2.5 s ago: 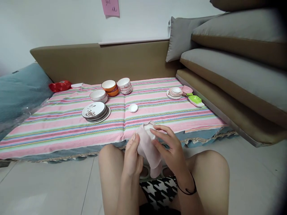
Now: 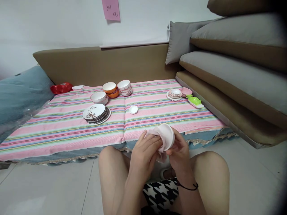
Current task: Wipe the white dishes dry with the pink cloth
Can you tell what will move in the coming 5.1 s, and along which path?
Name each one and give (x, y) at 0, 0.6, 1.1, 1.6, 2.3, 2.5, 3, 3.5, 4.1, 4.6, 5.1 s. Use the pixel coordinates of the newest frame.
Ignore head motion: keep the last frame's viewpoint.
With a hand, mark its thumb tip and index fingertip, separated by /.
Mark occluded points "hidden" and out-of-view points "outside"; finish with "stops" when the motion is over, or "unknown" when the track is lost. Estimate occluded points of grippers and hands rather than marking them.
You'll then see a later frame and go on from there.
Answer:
small white dish: (165, 137) (168, 136) (162, 137) (160, 146) (153, 153) (153, 152) (150, 151) (148, 151) (149, 152) (159, 138) (164, 138)
pink cloth: (157, 140) (165, 146) (156, 138) (153, 144) (149, 152) (149, 152) (150, 149) (144, 150) (149, 151) (157, 151) (164, 149)
left hand: (158, 148)/(167, 145) (174, 167)/(177, 146) (170, 172)/(165, 130) unknown
right hand: (167, 153)/(167, 128) (168, 149)/(166, 128) (158, 153)/(164, 126) (157, 162)/(158, 131) (149, 173)/(147, 140) (150, 171)/(147, 140) (142, 168)/(144, 141) (145, 175)/(148, 136) (144, 164)/(146, 138) (162, 154)/(159, 129) (171, 155)/(161, 130)

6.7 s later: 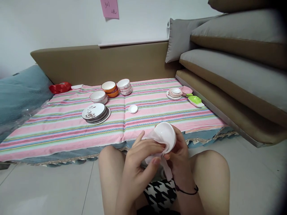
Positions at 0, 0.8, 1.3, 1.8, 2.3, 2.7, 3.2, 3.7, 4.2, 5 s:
small white dish: (165, 137) (162, 136) (162, 139) (163, 139) (166, 138) (169, 140) (164, 146) (156, 144) (160, 142) (157, 141)
pink cloth: (158, 148) (157, 145) (154, 143) (153, 142) (159, 139) (160, 141) (157, 148) (154, 152) (156, 158) (160, 159)
left hand: (161, 157)/(167, 153) (154, 150)/(159, 148) (157, 152)/(164, 150) (156, 152)/(164, 151) (165, 155)/(173, 150) (162, 154)/(168, 150) (168, 164)/(165, 162) (163, 153)/(160, 144) (160, 157)/(160, 144) (156, 156)/(161, 150)
right hand: (163, 157)/(168, 127) (170, 145)/(169, 127) (166, 157)/(169, 129) (173, 148)/(165, 124) (169, 155)/(174, 127) (181, 151)/(170, 126) (179, 149)/(161, 130) (161, 139)/(155, 131) (159, 140)/(158, 131) (167, 140)/(157, 130)

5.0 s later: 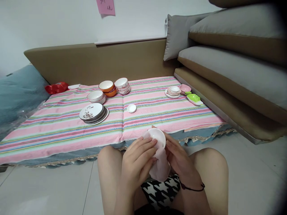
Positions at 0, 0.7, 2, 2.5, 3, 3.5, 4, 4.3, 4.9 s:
small white dish: (155, 142) (158, 141) (159, 141) (160, 140) (160, 140) (159, 140) (162, 143) (164, 143) (159, 140)
pink cloth: (159, 160) (155, 153) (156, 149) (157, 146) (160, 161) (155, 153) (159, 155) (160, 157) (158, 157)
left hand: (154, 157)/(160, 151) (151, 158)/(163, 155) (157, 156)/(166, 148) (158, 155)/(164, 145) (158, 158)/(166, 153) (155, 155)/(162, 149) (155, 155)/(165, 151) (156, 156)/(165, 151) (153, 154)/(162, 151)
right hand: (165, 141)/(156, 130) (168, 148)/(157, 129) (166, 154)/(162, 127) (169, 148)/(159, 128) unknown

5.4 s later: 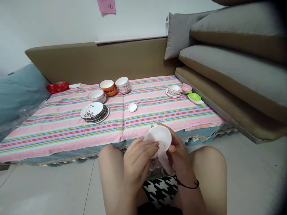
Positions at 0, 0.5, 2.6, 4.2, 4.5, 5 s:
small white dish: (160, 140) (161, 143) (146, 146) (142, 141) (140, 144) (144, 141)
pink cloth: (159, 156) (162, 160) hidden (146, 159) (143, 163) (145, 164)
right hand: (173, 147)/(159, 126) (179, 140)/(158, 128) (151, 152)/(153, 158) (146, 150)/(140, 155) (148, 148)/(147, 141) (152, 139)/(146, 134)

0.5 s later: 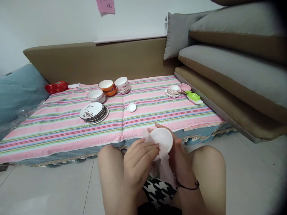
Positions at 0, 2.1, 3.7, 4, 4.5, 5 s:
small white dish: (161, 143) (146, 146) (142, 142) (140, 145) (144, 141) (154, 134)
pink cloth: (162, 161) hidden (146, 159) (143, 163) (145, 164) (150, 157)
right hand: (179, 140)/(158, 128) (151, 152)/(153, 158) (146, 150)/(140, 155) (148, 148)/(147, 141) (152, 139)/(146, 134) (163, 135)/(161, 126)

